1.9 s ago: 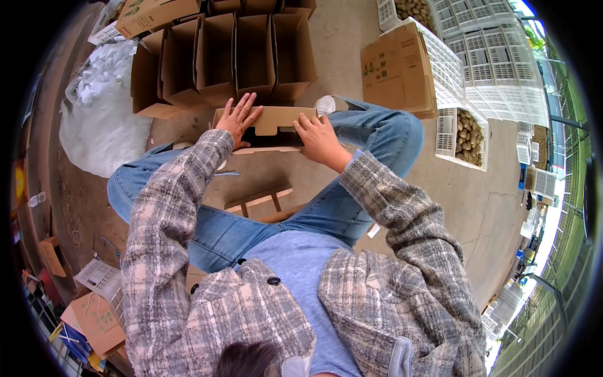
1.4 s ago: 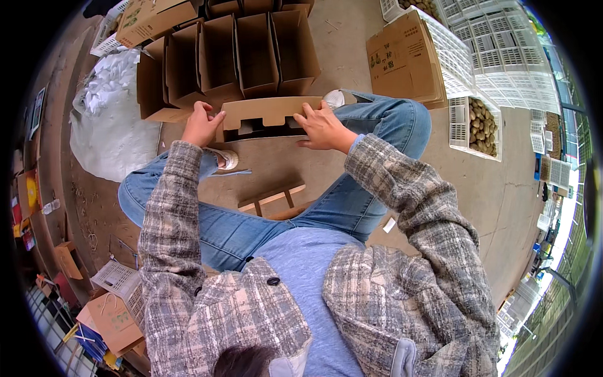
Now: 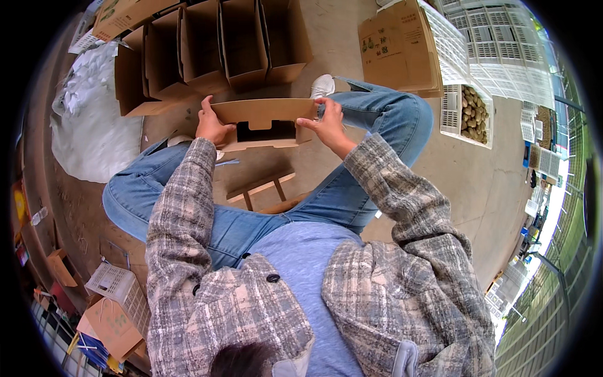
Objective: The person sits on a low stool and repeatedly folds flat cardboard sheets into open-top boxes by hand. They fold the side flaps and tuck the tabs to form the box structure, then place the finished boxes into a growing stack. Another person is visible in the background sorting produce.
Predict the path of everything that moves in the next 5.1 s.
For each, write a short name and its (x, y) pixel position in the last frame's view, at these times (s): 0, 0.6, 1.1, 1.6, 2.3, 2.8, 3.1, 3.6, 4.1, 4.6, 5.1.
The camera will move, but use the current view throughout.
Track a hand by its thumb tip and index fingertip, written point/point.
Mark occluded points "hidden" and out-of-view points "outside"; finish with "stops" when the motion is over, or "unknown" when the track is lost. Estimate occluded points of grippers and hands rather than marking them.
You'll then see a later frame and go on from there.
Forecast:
brown cardboard box with green print: (265, 123) (264, 124) (261, 108) (265, 102) (263, 120) (269, 121) (265, 120) (264, 122) (265, 114) (245, 36) outside
left hand: (232, 126)/(210, 96) (239, 128)/(211, 96) (241, 143)/(220, 98) (240, 119)/(219, 97) (244, 125)/(206, 111) (244, 128)/(212, 111) (237, 127)/(213, 112) (232, 130)/(212, 112) (249, 143)/(245, 92) (169, 85)/(190, 78) (148, 49)/(171, 39)
right hand: (298, 122)/(316, 102) (290, 121)/(312, 95) (286, 107)/(309, 78) (291, 104)/(303, 106) (287, 117)/(321, 102) (289, 120)/(320, 107) (291, 119)/(320, 104) (293, 118)/(319, 106) (298, 93)/(310, 95) (338, 72)/(345, 50) (337, 0)/outside

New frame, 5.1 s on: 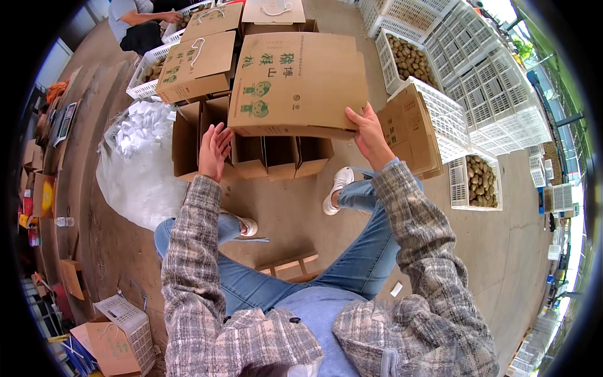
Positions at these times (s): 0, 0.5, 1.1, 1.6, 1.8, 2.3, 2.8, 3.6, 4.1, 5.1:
brown cardboard box with green print: (297, 85) (279, 55) stops
brown cardboard box with green print: (405, 132) (405, 132) (405, 132) (401, 133) (401, 133) (396, 134) (429, 77) (287, 208) (280, 199) (292, 210)
left hand: (210, 129)/(226, 125) (228, 143)/(237, 141) (237, 142)/(245, 140) (248, 139)/(255, 139) (248, 140)/(255, 140) (247, 140)/(254, 139) (251, 124)/(257, 119) (266, 203)/(266, 203) (235, 188)/(235, 189) (260, 193)/(260, 191)
right hand: (347, 106)/(349, 96) (307, 56)/(311, 54) (419, 117)/(423, 113) (420, 135)/(424, 126) (420, 133)/(423, 128) (415, 135)/(418, 132) (498, 121)/(499, 109) (296, 202)/(302, 185) (325, 217)/(328, 217) (326, 217)/(331, 184)

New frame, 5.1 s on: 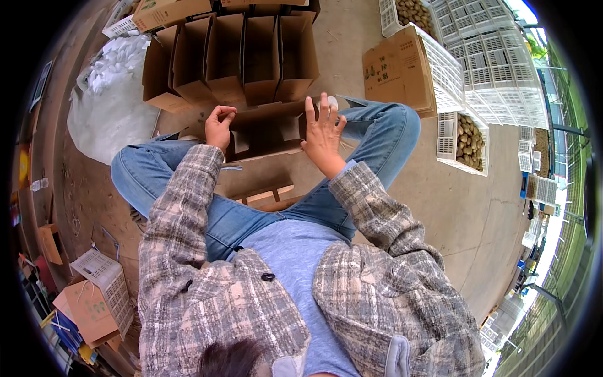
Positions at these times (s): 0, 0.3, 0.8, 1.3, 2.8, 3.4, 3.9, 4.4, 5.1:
left hand: (232, 112)/(233, 110) (223, 106)/(221, 106) (235, 124)/(235, 124) (248, 145)/(229, 137) (220, 115)/(212, 110) (241, 137)/(216, 126) (241, 133)/(222, 120) (241, 122)/(212, 111) (245, 131)/(215, 125)
right hand: (304, 139)/(313, 101) (314, 120)/(307, 100) (311, 135)/(306, 130) (295, 135)/(286, 137) (295, 127)/(315, 108) (293, 129)/(314, 109) (295, 125)/(316, 106) (299, 149)/(308, 110) (289, 128)/(321, 122)

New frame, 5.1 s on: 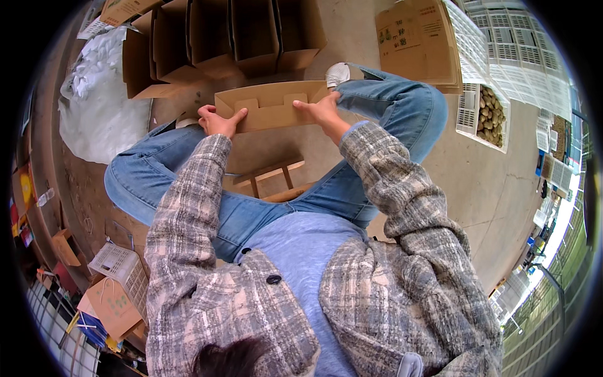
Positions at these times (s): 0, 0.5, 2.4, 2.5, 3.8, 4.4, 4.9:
brown cardboard box with green print: (271, 106) (271, 124) (135, 39) (130, 42) (137, 42) stops
brown cardboard box with green print: (415, 44) (415, 44) (415, 44) (415, 44) (415, 44) (413, 34) (488, 20)
left hand: (243, 113)/(210, 111) (248, 130)/(218, 120) (78, 94)/(95, 79) (78, 95)/(94, 83) (252, 121)/(244, 96) (241, 122)/(230, 97) (238, 100)/(233, 75)
right hand: (292, 104)/(328, 94) (296, 122)/(327, 104) (181, 54)/(192, 32) (174, 53)/(185, 33) (430, 54)/(438, 43) (433, 39)/(434, 40) (525, 69)/(524, 65)

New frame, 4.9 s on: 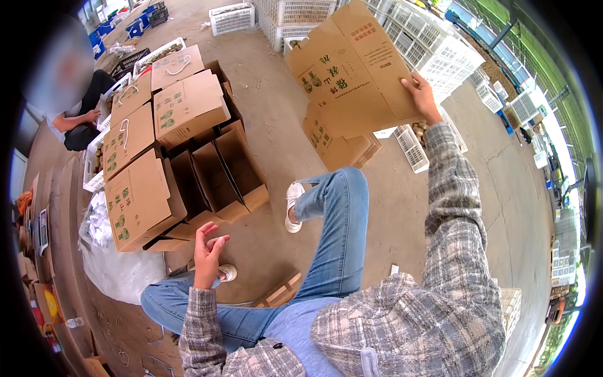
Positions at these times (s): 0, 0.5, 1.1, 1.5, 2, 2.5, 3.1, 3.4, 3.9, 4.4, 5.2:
brown cardboard box with green print: (353, 74) (235, 169) (234, 241) (245, 236) (250, 251) (257, 249) (251, 254) (253, 245) (252, 246) (256, 248) (257, 253)
left hand: (220, 238)/(212, 222) (142, 209)/(136, 196) (186, 245)/(189, 238) (213, 249)/(210, 229) (227, 263)/(231, 256) (253, 275)/(259, 270) (254, 270)/(253, 264) (250, 251)/(240, 243) (255, 256)/(238, 241) (257, 256)/(240, 243) (242, 247)/(235, 240)
right hand: (401, 80)/(401, 77) (320, 140)/(310, 132) (261, 208)/(255, 205) (260, 222)/(259, 219) (269, 229)/(272, 224) (256, 224)/(259, 224) (249, 254)/(234, 238) (254, 248)/(244, 231) (288, 250)/(288, 229) (279, 248)/(297, 222) (280, 246)/(295, 223)

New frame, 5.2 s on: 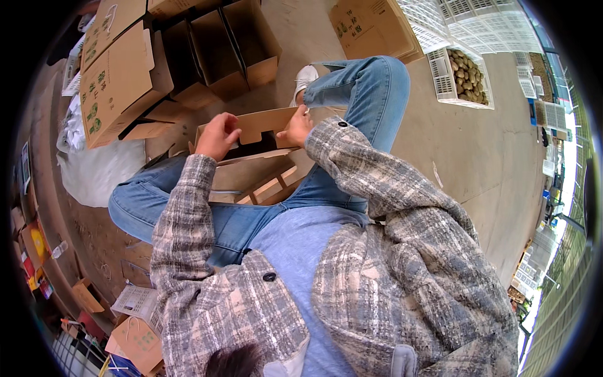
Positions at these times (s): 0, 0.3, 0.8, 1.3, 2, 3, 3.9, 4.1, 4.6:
brown cardboard box with green print: (253, 137) (249, 132) (246, 138) (247, 138) (245, 115) (256, 131) (251, 121) (231, 114) (222, 28)
left hand: (236, 128)/(228, 119) (198, 139)/(194, 142) (224, 151)/(189, 135) (225, 145)/(197, 132) (219, 130)/(196, 132) (238, 144)/(209, 144) (242, 154)/(228, 105) (212, 137)/(190, 101) (142, 62)/(158, 58)
right hand: (280, 132)/(302, 109) (280, 127)/(302, 104) (278, 133)/(298, 108) (278, 130)/(299, 108) (272, 115)/(276, 112) (277, 117)/(300, 105) (278, 122)/(292, 103) (289, 81)/(300, 76) (296, 36)/(288, 36)

